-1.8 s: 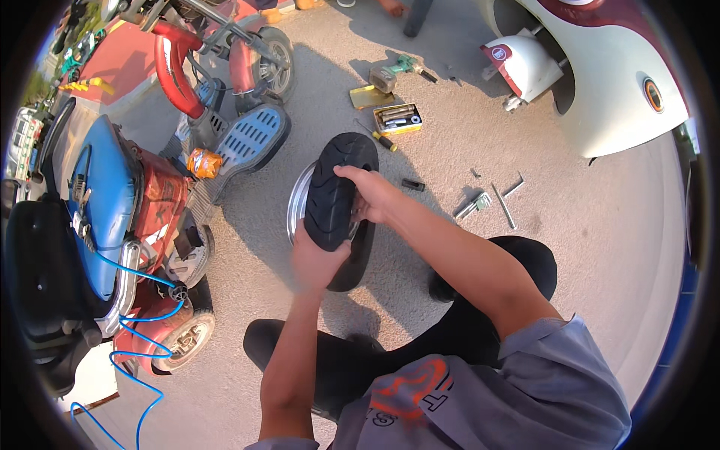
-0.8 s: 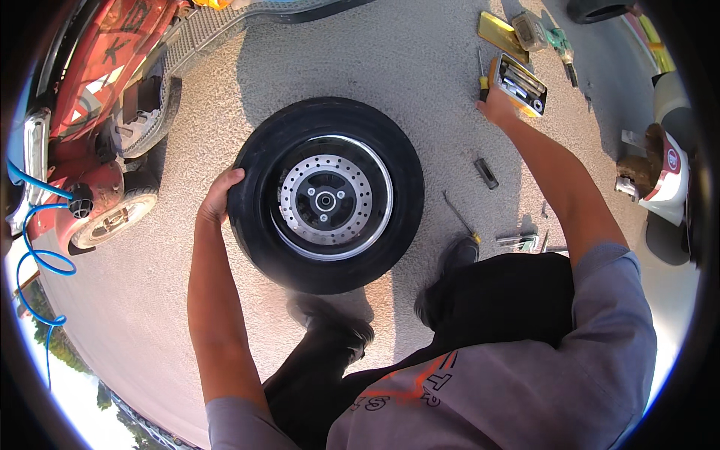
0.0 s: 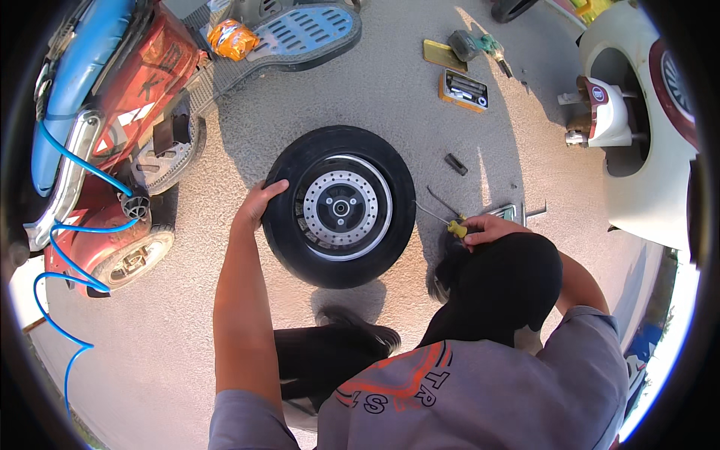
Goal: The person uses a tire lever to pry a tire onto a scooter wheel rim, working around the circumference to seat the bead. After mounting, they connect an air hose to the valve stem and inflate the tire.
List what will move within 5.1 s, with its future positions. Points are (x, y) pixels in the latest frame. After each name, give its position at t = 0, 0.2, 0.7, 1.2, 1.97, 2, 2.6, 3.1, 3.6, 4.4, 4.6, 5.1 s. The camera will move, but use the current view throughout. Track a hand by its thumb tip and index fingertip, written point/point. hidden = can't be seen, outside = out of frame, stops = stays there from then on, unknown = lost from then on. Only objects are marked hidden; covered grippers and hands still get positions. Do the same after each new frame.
scooter wheel with black tire: (339, 207) (341, 206) (335, 206) (337, 201) (343, 199) (343, 200) (342, 194) (340, 190) (343, 197) (344, 197) (344, 196) (340, 191)
screwdriver with yellow and black handle: (452, 226) (478, 231) (324, 167) (383, 175) (339, 169) (337, 168) (323, 145) (313, 136) (343, 169) (355, 168) (348, 152) (329, 131)
left hand: (286, 181)/(280, 180) (291, 183)/(289, 180) (287, 195)/(287, 189) (314, 154)/(308, 161) (316, 156)/(289, 157) (317, 156)/(286, 157) (314, 148)/(287, 156) (311, 147)/(290, 161) (314, 148)/(291, 156) (318, 147)/(290, 155) (316, 149)/(285, 159) (311, 144)/(283, 163)
right hand: (465, 239)/(457, 235) (487, 245)/(478, 234) (354, 191)/(362, 174) (401, 191)/(406, 185) (348, 189)/(355, 181) (347, 190)/(353, 180) (334, 147)/(337, 156) (327, 140)/(331, 154) (370, 177)/(371, 172) (363, 188)/(364, 172) (361, 175)/(363, 164) (342, 133)/(338, 130)

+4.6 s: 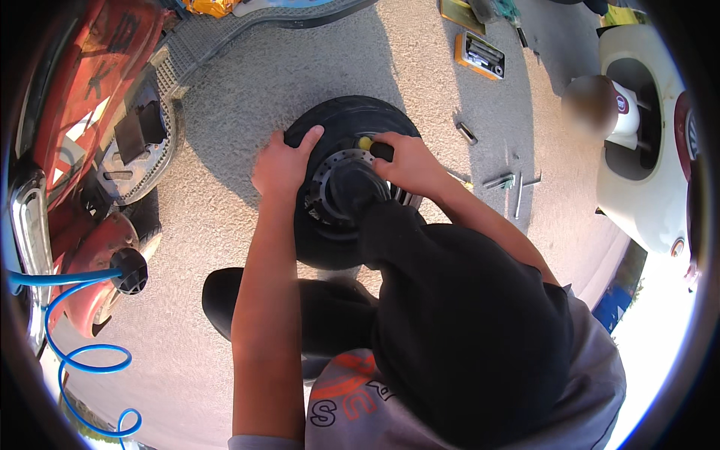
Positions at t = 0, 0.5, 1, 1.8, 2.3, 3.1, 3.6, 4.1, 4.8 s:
screwdriver with yellow and black handle: (367, 143) (352, 127) (345, 117) (338, 106) (361, 133) (378, 160) (375, 161) (351, 152) (330, 125)
left hand: (321, 130)/(277, 136) (312, 121)/(274, 140) (311, 121)/(281, 144) (309, 120)/(281, 144) (297, 178)/(264, 189) (292, 168)/(264, 177) (310, 136)/(294, 145) (311, 134)/(277, 143) (305, 122)/(278, 142)
right hand: (377, 162)/(376, 146) (356, 113)/(350, 109) (345, 95)/(339, 92) (326, 73)/(321, 76) (372, 127)/(371, 119) (374, 167)/(377, 157) (377, 169)/(369, 152) (357, 167)/(353, 151) (323, 111)/(346, 126)

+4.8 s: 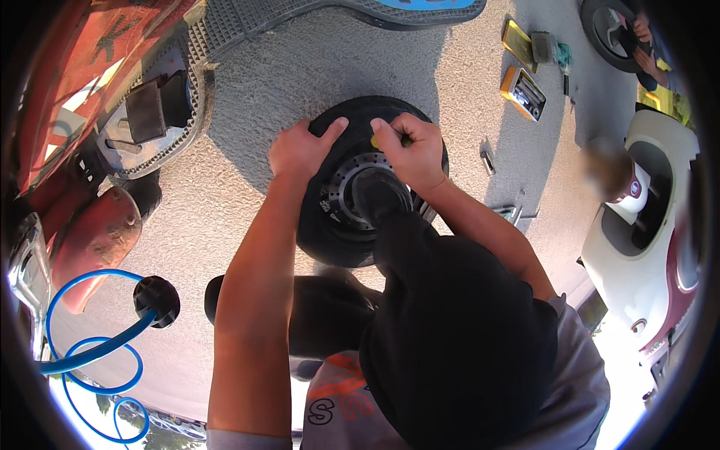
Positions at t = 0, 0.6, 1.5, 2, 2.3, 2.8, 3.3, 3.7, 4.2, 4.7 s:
screwdriver with yellow and black handle: (378, 141) (365, 119) (395, 166) (387, 165) (381, 162) (386, 155) (363, 119) (335, 104) (328, 111) (385, 153)
left hand: (346, 122)/(307, 130) (340, 121)/(309, 132) (351, 129)/(326, 127) (353, 131)/(330, 134) (353, 128)/(330, 132) (339, 140)/(297, 141) (332, 130)/(296, 137) (330, 127)/(299, 139) (325, 126)/(294, 139) (330, 130)/(290, 132)
right hand: (375, 125)/(393, 147) (352, 85)/(370, 103) (395, 178)/(395, 154) (391, 178)/(388, 155) (383, 175)/(383, 152) (391, 153)/(403, 154) (340, 115)/(358, 125) (312, 99)/(328, 106) (277, 73)/(289, 74) (397, 159)/(404, 143)

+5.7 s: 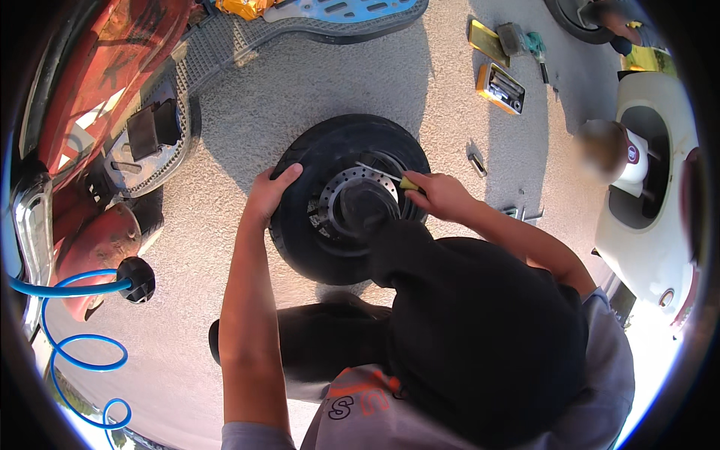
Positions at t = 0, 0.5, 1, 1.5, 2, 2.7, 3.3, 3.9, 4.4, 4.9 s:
screwdriver with yellow and black handle: (405, 183) (356, 171) (345, 179) (318, 162) (284, 129) (359, 180) (354, 183) (343, 181) (330, 195) (279, 177)
left hand: (298, 164)/(291, 171) (297, 169)/(291, 174) (301, 169)/(271, 175) (296, 162)/(274, 171) (296, 159)/(281, 175) (296, 164)/(280, 173) (279, 177)/(283, 183) (275, 177)/(281, 185) (288, 182)/(262, 191) (285, 179)/(270, 187)
right hand: (405, 194)/(404, 177) (362, 178)/(358, 167) (357, 199)/(349, 181) (296, 158)/(325, 166) (270, 134)/(288, 140) (370, 192)/(370, 176) (364, 205)/(366, 201) (352, 190)/(352, 184) (334, 209)/(334, 196) (266, 179)/(288, 183)

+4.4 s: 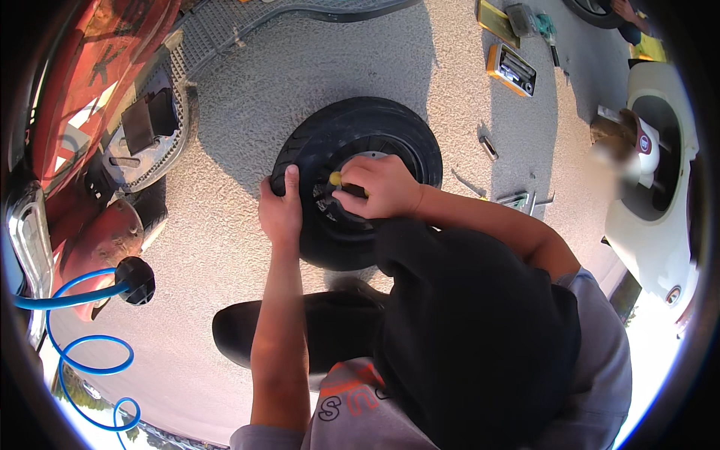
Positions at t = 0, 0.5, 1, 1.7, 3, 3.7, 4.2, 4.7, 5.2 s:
scooter wheel with black tire: (357, 183) (357, 181) (356, 181) (354, 179) (362, 184) (355, 180) (359, 177) (357, 171) (360, 164)
screwdriver with yellow and black handle: (338, 180) (283, 163) (258, 142) (302, 147) (486, 212) (419, 210) (410, 200) (443, 209) (447, 210)
left hand: (293, 167)/(267, 178) (290, 165)/(275, 173) (291, 164)/(281, 176) (293, 180)/(270, 174) (397, 250)/(382, 231) (390, 240)/(387, 223) (406, 235)/(397, 216) (315, 213)/(279, 210) (317, 201)/(288, 198)
right hand: (342, 194)/(342, 181) (269, 166)/(292, 168) (248, 148)/(262, 150) (280, 156)/(300, 155) (493, 233)/(491, 211) (439, 200)/(423, 200) (422, 188)/(409, 190) (462, 216)/(454, 206) (459, 224)/(457, 209)

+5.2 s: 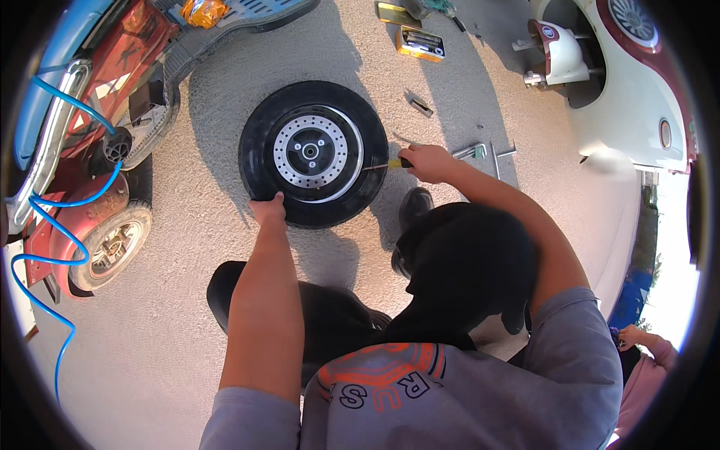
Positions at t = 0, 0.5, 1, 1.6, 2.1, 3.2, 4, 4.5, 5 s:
screwdriver with yellow and black handle: (395, 163) (390, 152) (403, 165) (339, 194) (308, 184) hidden (297, 237) (315, 172) (299, 171)
left hand: (281, 194)/(257, 199) (289, 198)/(251, 204) (290, 209)/(254, 213) (284, 198)/(255, 215) (308, 215)/(265, 224) (296, 213)/(283, 208) (309, 218)/(272, 224) stops
right hand: (410, 172)/(404, 160) (406, 155)/(400, 147) (421, 159)/(412, 151) (352, 189)/(346, 188) (318, 183)/(313, 179) (242, 243)/(240, 239) (307, 240)/(300, 237) (339, 171)/(327, 166) (321, 177)/(311, 167)

